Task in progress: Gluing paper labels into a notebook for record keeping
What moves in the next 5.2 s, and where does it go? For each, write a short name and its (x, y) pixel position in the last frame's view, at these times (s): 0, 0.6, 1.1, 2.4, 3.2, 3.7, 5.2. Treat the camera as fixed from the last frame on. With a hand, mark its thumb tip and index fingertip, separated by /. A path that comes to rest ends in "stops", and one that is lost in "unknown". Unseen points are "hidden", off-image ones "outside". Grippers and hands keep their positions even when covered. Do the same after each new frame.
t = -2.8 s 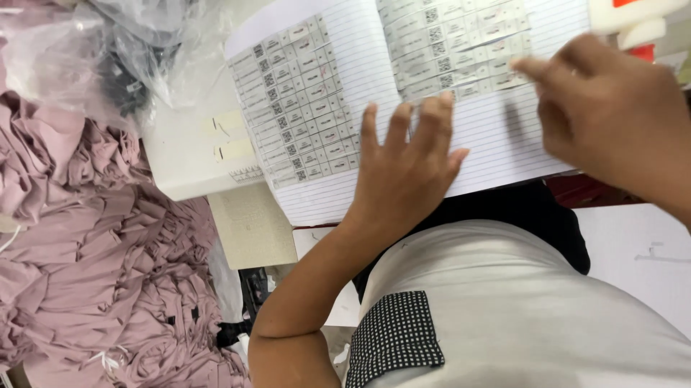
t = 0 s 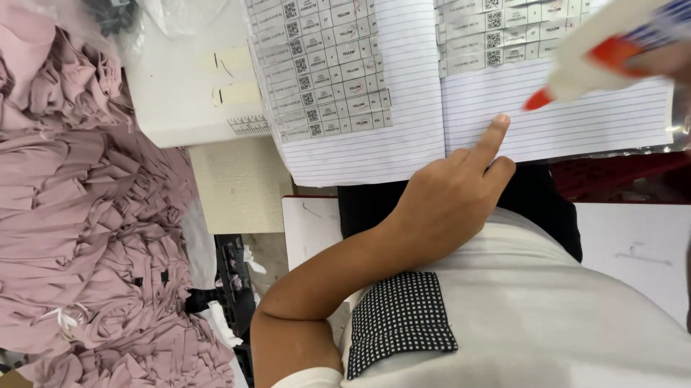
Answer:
paper label strip with QR code: hidden hidden hidden (512, 92) (553, 116) (556, 88) (516, 80)
left hand: (479, 171)/(488, 183) (484, 171)/(491, 185) (476, 176)/(488, 190) (486, 87)/(498, 84) (545, 116)/(532, 91) (508, 60)/(512, 45) (497, 175)/(471, 91)
right hand: (630, 69)/(656, 51) (573, 71)/(587, 59) (582, 61)/(587, 47) (577, 63)/(590, 18) (562, 102)/(558, 107) (570, 87)/(573, 103) (557, 66)/(589, 78)

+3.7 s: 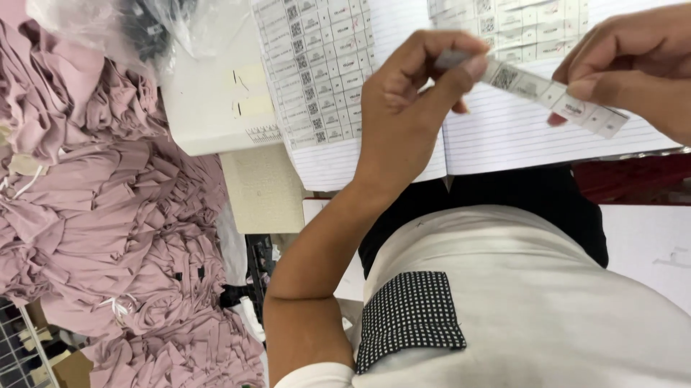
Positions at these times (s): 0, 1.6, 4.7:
paper label strip with QR code: (534, 91) (514, 81) (497, 83)
left hand: (481, 67)/(483, 53) (498, 175)/(466, 94) (489, 188)/(485, 184)
right hand: (565, 86)/(570, 102) (565, 63)/(599, 74) (616, 107)/(627, 87)

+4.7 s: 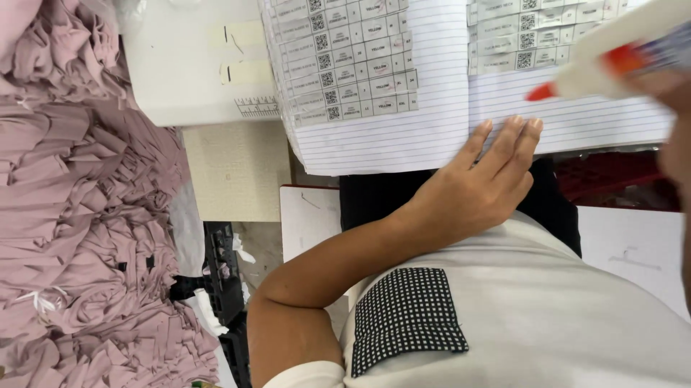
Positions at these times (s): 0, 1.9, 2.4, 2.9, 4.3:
paper label strip with QR code: hidden (555, 85) (558, 79) (673, 17) (534, 87)
left hand: (525, 171)/(515, 167) (514, 103)/(532, 91) (529, 75)/(533, 83) (660, 33)/(673, 30) (502, 135)/(488, 90)

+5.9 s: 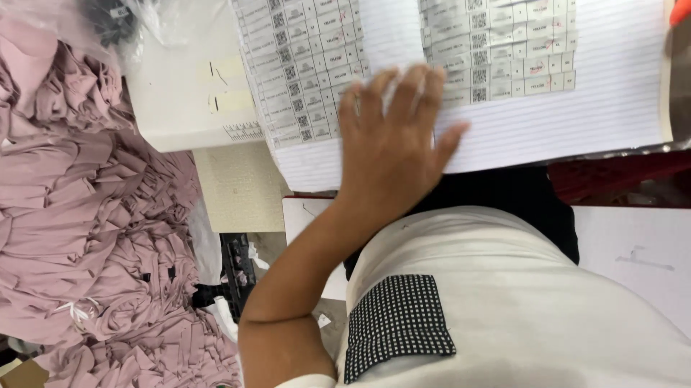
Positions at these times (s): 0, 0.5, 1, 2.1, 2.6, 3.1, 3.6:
white glue bottle with orange tip: hidden hidden (551, 2) (507, 25) hidden hidden hidden
left hand: (465, 126)/(434, 69) (485, 134)/(476, 95) (496, 132)/(480, 113) (492, 133)/(479, 122) (506, 145)/(469, 83) (459, 146)/(435, 98) (456, 146)/(435, 100)

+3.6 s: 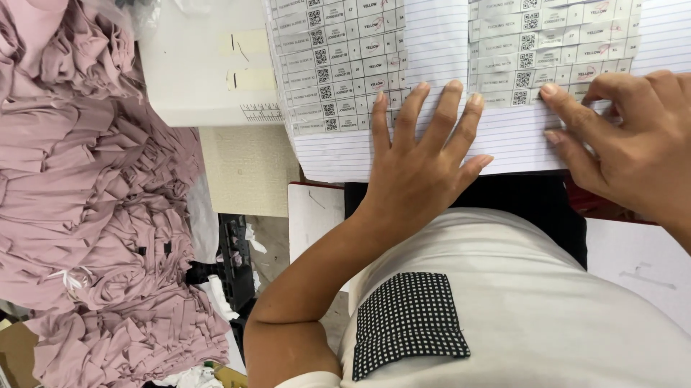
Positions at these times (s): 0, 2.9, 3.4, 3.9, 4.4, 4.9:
left hand: (491, 154)/(476, 103) (301, 119)/(281, 98) (296, 116)/(267, 93) (189, 21)/(213, 57) (202, 33)/(221, 66) (196, 39)/(217, 71)

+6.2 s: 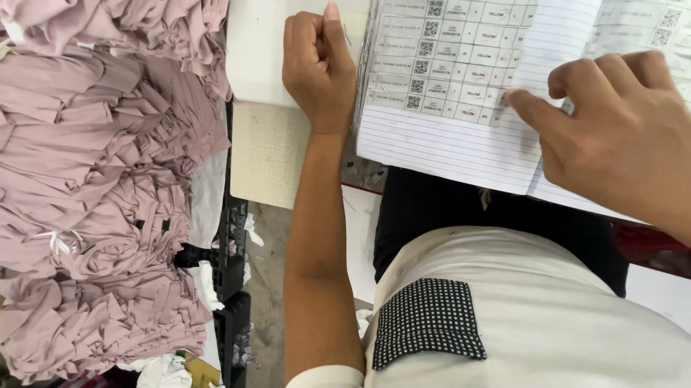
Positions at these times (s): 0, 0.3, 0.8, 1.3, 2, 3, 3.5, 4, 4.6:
left hand: (329, 11)/(330, 47) (332, 12)/(334, 46) (338, 12)/(336, 53) (342, 7)/(341, 44) (331, 11)/(334, 42) (324, 13)/(327, 39) (467, 174)/(398, 134) (468, 169)/(402, 126) (443, 172)/(372, 134)
right hand: (556, 109)/(517, 85) (526, 159)/(495, 137) outside outside outside outside outside outside (594, 202)/(600, 157)

